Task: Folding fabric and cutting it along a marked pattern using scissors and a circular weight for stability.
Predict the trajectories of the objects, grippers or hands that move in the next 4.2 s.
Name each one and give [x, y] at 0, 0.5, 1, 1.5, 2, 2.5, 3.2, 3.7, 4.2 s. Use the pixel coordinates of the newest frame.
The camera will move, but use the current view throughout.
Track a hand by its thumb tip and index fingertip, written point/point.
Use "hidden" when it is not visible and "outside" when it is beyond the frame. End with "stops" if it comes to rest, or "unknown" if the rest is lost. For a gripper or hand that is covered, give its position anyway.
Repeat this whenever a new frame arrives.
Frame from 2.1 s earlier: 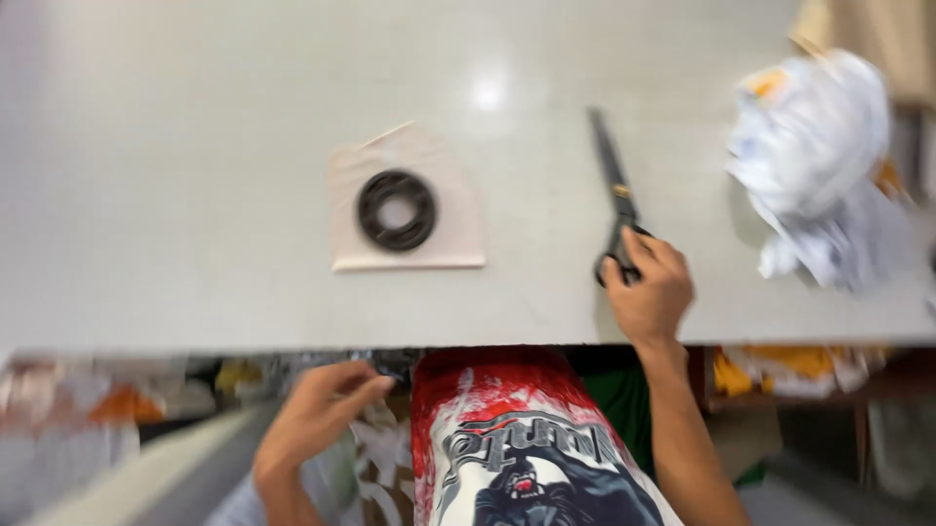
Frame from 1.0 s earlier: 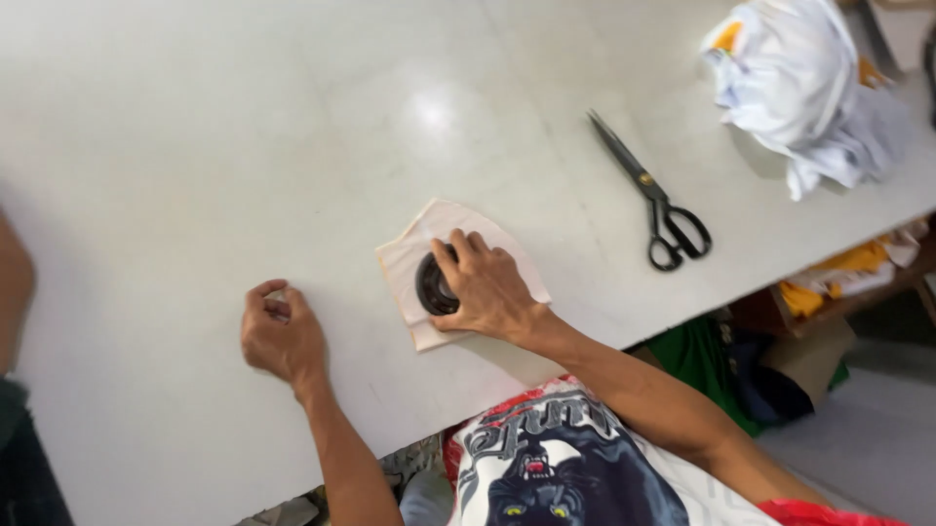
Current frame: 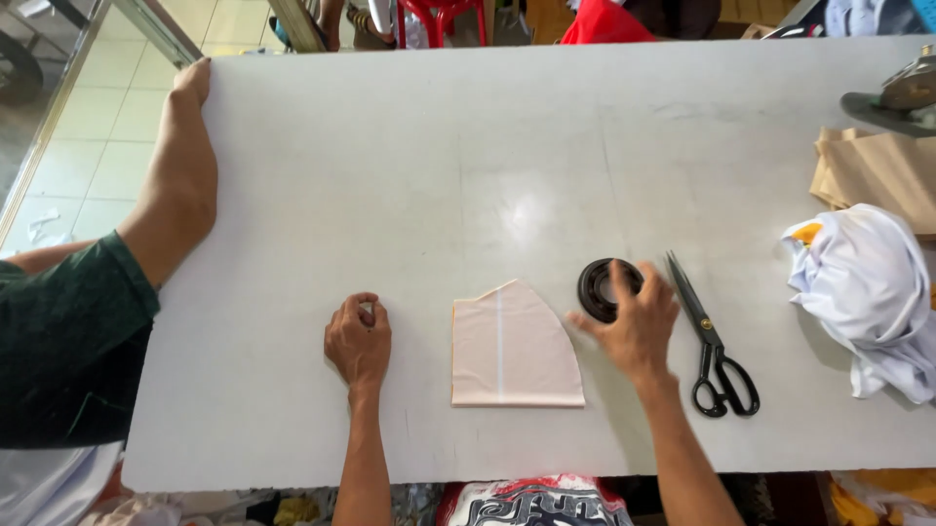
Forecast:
small curved fabric piece with orange edge: [512, 348] [510, 344] [529, 366] [738, 189] [712, 196] stops
small pale pink fabric piece: hidden hidden [481, 395] [538, 371] [628, 414] [836, 366] outside stops
left hand: [374, 309]/[374, 305] [386, 314]/[386, 308] [466, 357]/[457, 361] [537, 409]/[529, 383] [693, 425]/[676, 419] [806, 405]/[786, 384] [555, 356]/[543, 348] [756, 388]/[758, 378] [821, 437]/[784, 358]
right hand: [569, 322]/[603, 275] [486, 399]/[485, 395] [573, 386]/[571, 386] [757, 182]/[777, 201] [753, 452]/[700, 368] outside outside outside [922, 385]/outside

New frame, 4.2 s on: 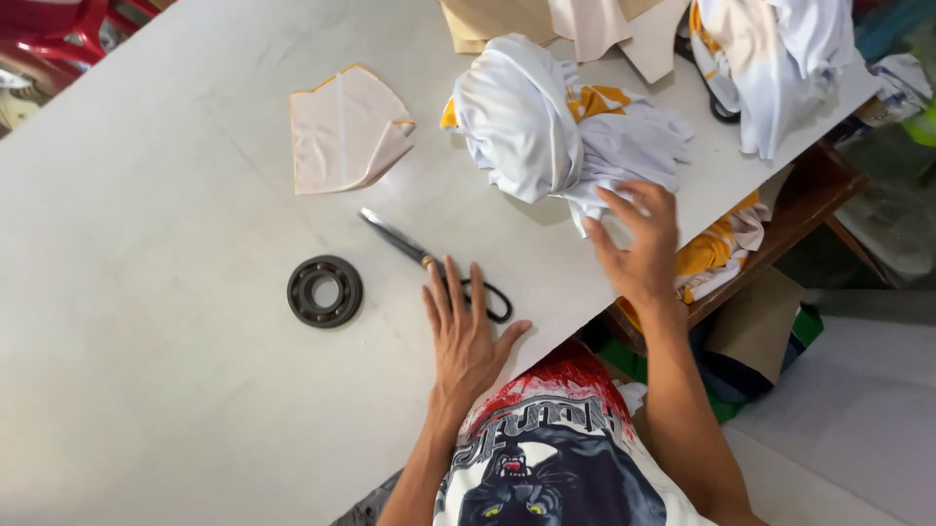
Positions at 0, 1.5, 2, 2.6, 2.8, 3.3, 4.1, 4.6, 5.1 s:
black tailor scissors: [431, 267] [546, 188] stops
black ring weight: [325, 291] [394, 124] [404, 127] [391, 135] stops
large yellow fabric panel with white stripe and pale back: hidden hidden [705, 263] [777, 242] [845, 225] [383, 375] [277, 443] [265, 417] [300, 409]
left hand: [534, 319]/[476, 262] [455, 126]/[425, 84] [417, 121]/[389, 110] [378, 240]/[370, 242] [459, 237]/[454, 239] [395, 383]/[365, 341] outside [258, 492]/[217, 470] [152, 367]/[137, 371]
right hand: [587, 215]/[595, 188] [580, 268]/[577, 250] [710, 278]/[718, 256] [887, 165]/[875, 168] [895, 85]/[895, 97] [359, 399]/[374, 405] [318, 349]/[326, 365] [323, 326]/[327, 325] [464, 345]/[480, 341]

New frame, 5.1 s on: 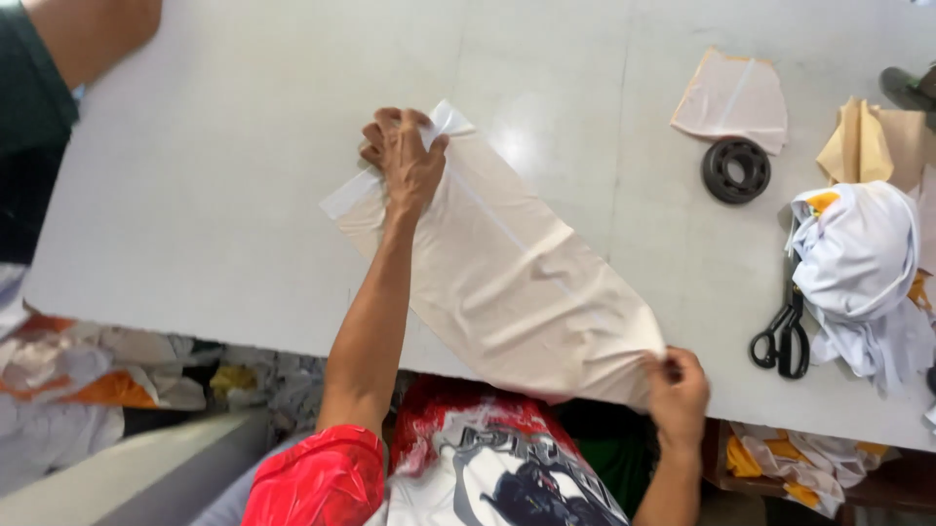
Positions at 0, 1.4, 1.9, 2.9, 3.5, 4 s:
large yellow fabric panel with white stripe and pale back: [497, 278] [484, 220] [476, 250] [479, 241] [484, 208] [486, 200]
left hand: [440, 143]/[427, 134] [482, 389]/[478, 342] [494, 408]/[483, 358] [416, 251]/[422, 253] [419, 136]/[417, 132] [424, 109]/[416, 99]
right hand: [657, 355]/[668, 363] [499, 358]/[512, 356] [545, 363]/[564, 398] [555, 280]/[567, 270] [554, 133]/[560, 133] [539, 124]/[554, 109]

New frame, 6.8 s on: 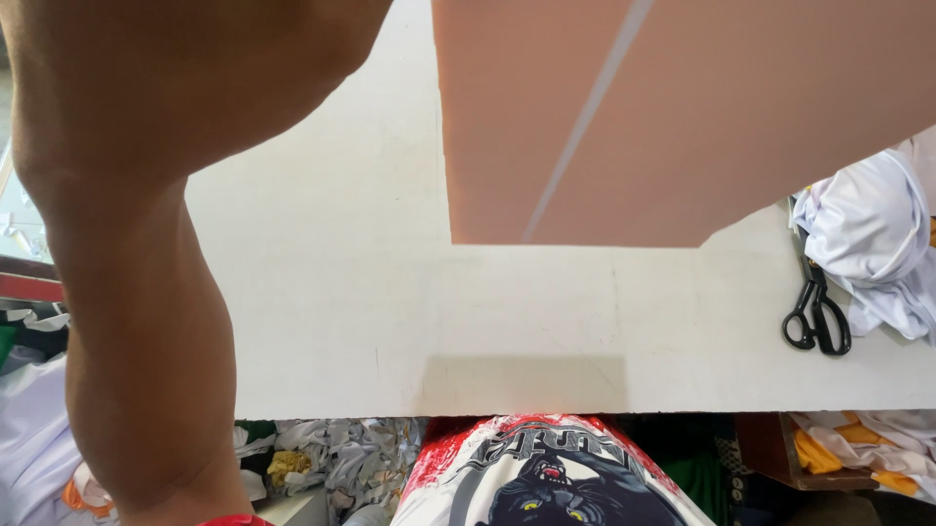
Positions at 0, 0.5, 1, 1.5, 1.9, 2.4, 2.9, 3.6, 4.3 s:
large yellow fabric panel with white stripe and pale back: [629, 117] [594, 191] [569, 248] [527, 253] [536, 217] [531, 205] [523, 235] [520, 249] [520, 249]

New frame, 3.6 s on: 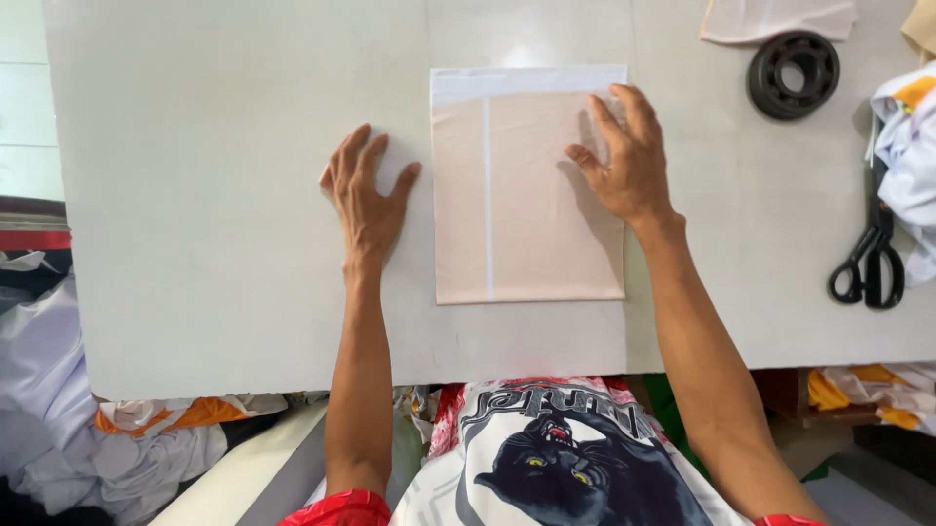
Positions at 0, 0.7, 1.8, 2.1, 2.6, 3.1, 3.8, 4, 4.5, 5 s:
small curved fabric piece with orange edge: [775, 18] [775, 18] [775, 18] [775, 18] outside outside [689, 305] [672, 312] [629, 305] [592, 301]
left hand: [414, 168]/[386, 138] [389, 144]/[385, 129] [395, 182]/[388, 172] [737, 344]/[744, 346] [718, 351]/[723, 338] [729, 359]/[732, 339] [762, 370]/[719, 376] [678, 363]/[694, 353] [613, 343]/[622, 337] [543, 373]/[534, 359]
right hand: [568, 148]/[594, 99] [439, 198]/[448, 119] [750, 238]/[772, 224] [913, 14]/outside outside outside [720, 297]/[705, 268] [705, 300]/[710, 295] [673, 297]/[685, 289] [628, 284]/[630, 273]

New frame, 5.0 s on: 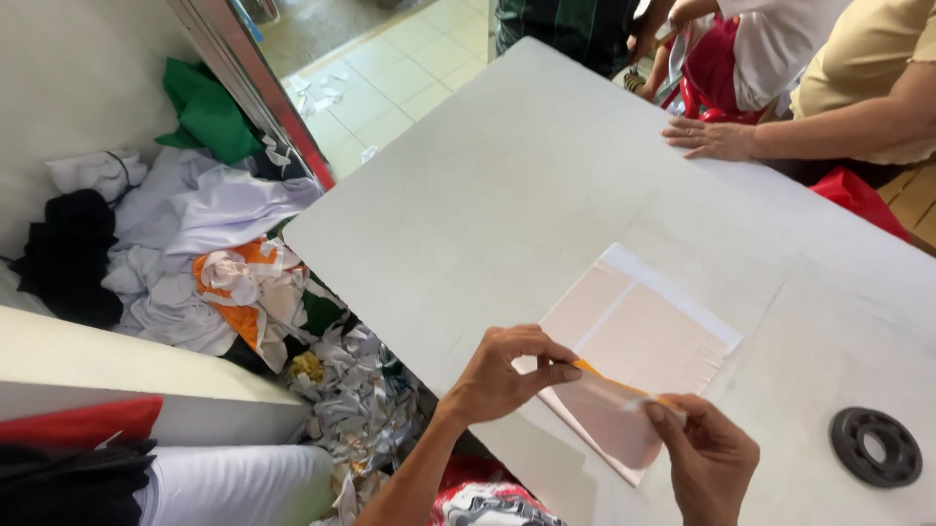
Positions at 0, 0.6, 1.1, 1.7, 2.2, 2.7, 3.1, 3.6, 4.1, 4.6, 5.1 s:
small curved fabric piece with orange edge: [614, 413] [619, 395] [624, 356] [652, 355] [660, 359] [663, 363] [663, 364] [612, 380] [602, 335] [597, 343] [600, 346]
left hand: [577, 373]/[578, 362] [579, 350]/[577, 343] [586, 317]/[583, 311] [612, 301]/[594, 301] [621, 301]/[603, 302] [616, 310]/[601, 306] [616, 311]/[605, 310] [580, 337]/[574, 340] [569, 283]/[560, 279] [526, 340]/[527, 342] [530, 339]/[531, 341]
right hand: [653, 407]/[660, 403] [676, 400]/[679, 396] [685, 370]/[697, 367] [733, 377]/[739, 376] [749, 386]/[748, 392] [746, 391]/[751, 391] [744, 383]/[744, 382] [667, 381]/[676, 384] [666, 341]/[674, 338] [608, 429]/[611, 420] [605, 430]/[603, 427]

